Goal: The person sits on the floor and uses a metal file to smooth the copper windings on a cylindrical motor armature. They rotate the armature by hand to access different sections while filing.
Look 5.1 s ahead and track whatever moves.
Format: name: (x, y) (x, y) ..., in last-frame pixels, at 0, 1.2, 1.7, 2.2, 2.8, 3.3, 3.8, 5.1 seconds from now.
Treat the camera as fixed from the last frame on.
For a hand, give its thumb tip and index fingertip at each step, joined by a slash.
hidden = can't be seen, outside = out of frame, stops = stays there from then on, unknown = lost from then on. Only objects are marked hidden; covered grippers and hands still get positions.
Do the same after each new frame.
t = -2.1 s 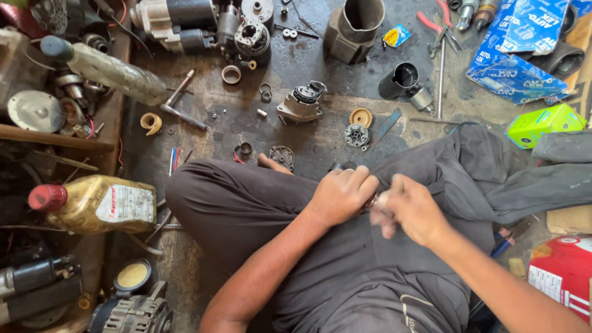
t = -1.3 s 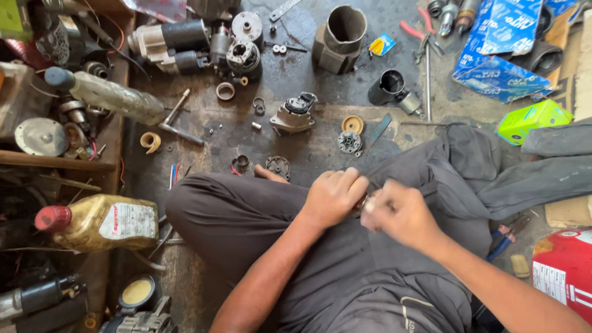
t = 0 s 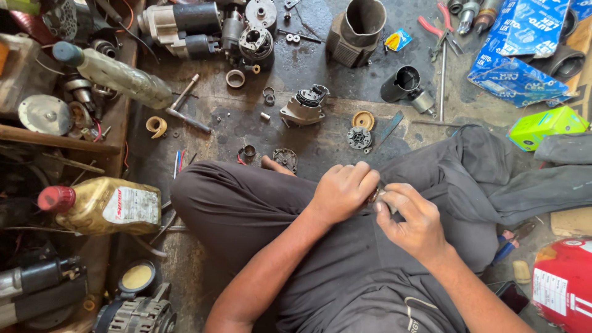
cylindrical motor armature: (374, 195) (371, 193) (373, 197) (368, 205) (363, 203) (365, 218) (365, 183) (358, 162)
left hand: (374, 188)/(370, 179) (372, 190)/(369, 179) (376, 193)/(372, 183) (368, 213)/(389, 170) (307, 210)/(295, 169) (366, 168)/(365, 139) (370, 166)/(365, 139) (356, 128)/(349, 143)
right hand: (379, 202)/(385, 195) (374, 213)/(385, 213) (384, 200)/(388, 204) (381, 211)/(384, 207) (382, 211)/(385, 214) (380, 229)/(384, 236) (378, 193)/(382, 196) (374, 163)/(379, 164)

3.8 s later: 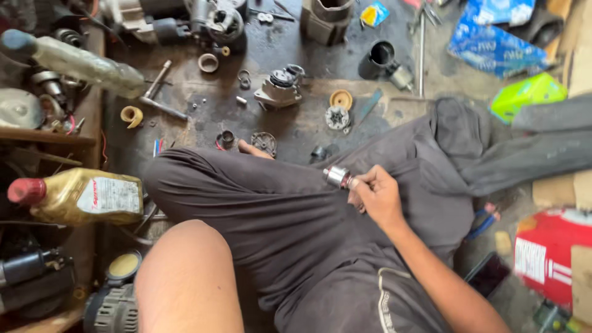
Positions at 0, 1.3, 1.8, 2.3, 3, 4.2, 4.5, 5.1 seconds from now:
cylindrical motor armature: (339, 177) (325, 156) (326, 157) (326, 159) (337, 165) (332, 166) (335, 168) (337, 168)
left hand: (339, 159)/(333, 133) (319, 122)/(314, 138) (319, 125)/(317, 140) (322, 131)/(316, 146) (332, 137)/(327, 152) (331, 133)/(324, 148) (335, 136)/(326, 151) (336, 139)/(325, 155)
right hand: (353, 185)/(357, 188) (341, 156)/(346, 156) (342, 156)/(345, 157) (342, 173)/(352, 176) (352, 166)/(350, 166) (341, 179)/(347, 169) (348, 171)/(361, 174) (354, 170)/(352, 167)

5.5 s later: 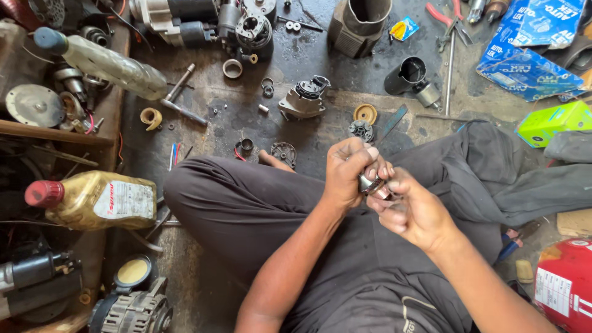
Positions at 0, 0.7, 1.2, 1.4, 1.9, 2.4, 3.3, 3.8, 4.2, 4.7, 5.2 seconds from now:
left hand: (374, 152)/(360, 168) (377, 155)/(360, 171) (376, 152)/(362, 168) (371, 151)/(359, 167) (373, 152)/(360, 168) (373, 153)/(359, 170) (367, 152)/(355, 170) (365, 152)/(354, 171) (362, 153)/(349, 172) (361, 152)/(347, 171) (367, 145)/(365, 165)
right hand: (392, 184)/(387, 181) (400, 192)/(396, 187) (399, 187)/(393, 191) (383, 199)/(393, 199) (373, 198)/(384, 202) (392, 190)/(392, 185) (384, 181)/(378, 178) (377, 195)/(388, 197) (386, 195)/(396, 198) (375, 211)/(381, 210) (382, 196)/(391, 196)

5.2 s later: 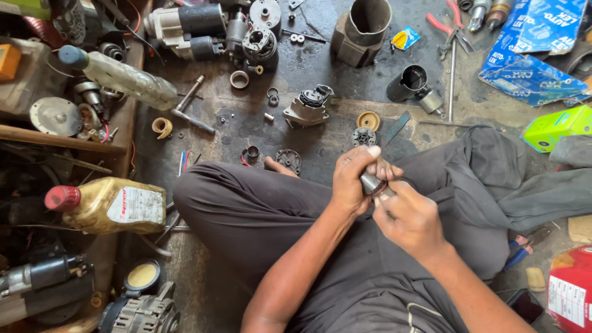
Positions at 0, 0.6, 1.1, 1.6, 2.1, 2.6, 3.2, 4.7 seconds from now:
cylindrical motor armature: (371, 182) (375, 184) (369, 187) (368, 180) (369, 183) (368, 185) (368, 188) (306, 190)
left hand: (373, 146)/(370, 165) (374, 152)/(366, 169) (376, 154)/(367, 173) (370, 151)/(362, 170) (372, 152)/(366, 172) (373, 154)/(367, 172) (373, 157)/(365, 176) (305, 168)/(300, 162)
right hand: (387, 196)/(397, 197) (395, 187)/(389, 181) (397, 194)/(397, 189) (381, 205)/(379, 202) (381, 206)/(386, 203) (382, 195)/(396, 197) (391, 190)/(389, 187) (393, 133)/(389, 125)

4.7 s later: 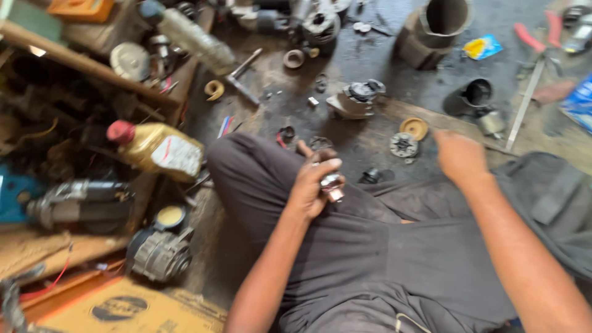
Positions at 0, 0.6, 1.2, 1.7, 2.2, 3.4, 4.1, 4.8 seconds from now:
cylindrical motor armature: (331, 183) (347, 188) (348, 188) (346, 182) (346, 187) (345, 188) stops
flat blue metal file blade: hidden (392, 217) (375, 222) (365, 253) (379, 225) (380, 221) (394, 222) (381, 222)
left hand: (336, 162)/(332, 154) (353, 167)/(352, 165) (354, 165)/(352, 166) (351, 162)/(346, 163) (352, 166)/(351, 165) (350, 171)/(349, 167) (348, 173)/(346, 169) (348, 175)/(347, 171)
right hand: (442, 147)/(441, 137) (385, 212)/(386, 204) (370, 216)/(371, 207) (361, 242)/(359, 233) (367, 216)/(371, 208) (369, 213)/(370, 204) (378, 219)/(378, 209) (368, 214)/(369, 205)

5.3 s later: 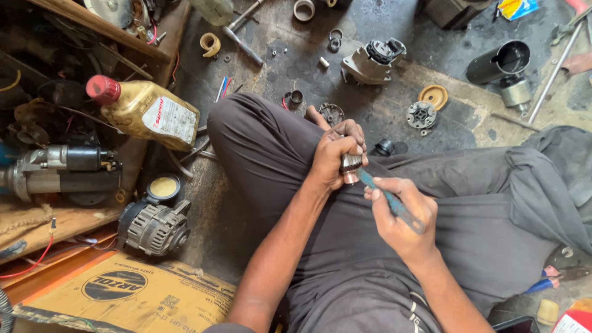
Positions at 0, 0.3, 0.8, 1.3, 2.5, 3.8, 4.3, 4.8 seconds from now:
cylindrical motor armature: (351, 162) (347, 160) (348, 162) (349, 161) (345, 156) (379, 137) (361, 142) (319, 55)
flat blue metal file blade: (390, 201) (386, 207) (391, 210) (386, 202) (376, 239) (506, 189) outside hidden
round grey brush holder plate: (421, 115) (421, 115) (421, 115) (421, 115) (421, 115) (421, 115) (421, 115) (394, 100)
left hand: (355, 147)/(355, 142) (354, 146)/(352, 142) (354, 147)/(352, 143) (356, 146)/(354, 142) (347, 140)/(345, 136) (384, 115)/(396, 126) (348, 114)/(360, 122) (309, 18)/(312, 31)
right hand: (376, 189)/(380, 183) (377, 198)/(380, 191) (376, 196)/(381, 190) (375, 192)/(379, 184) (364, 231)/(363, 225) (480, 194)/(504, 183) outside (382, 106)/(405, 94)

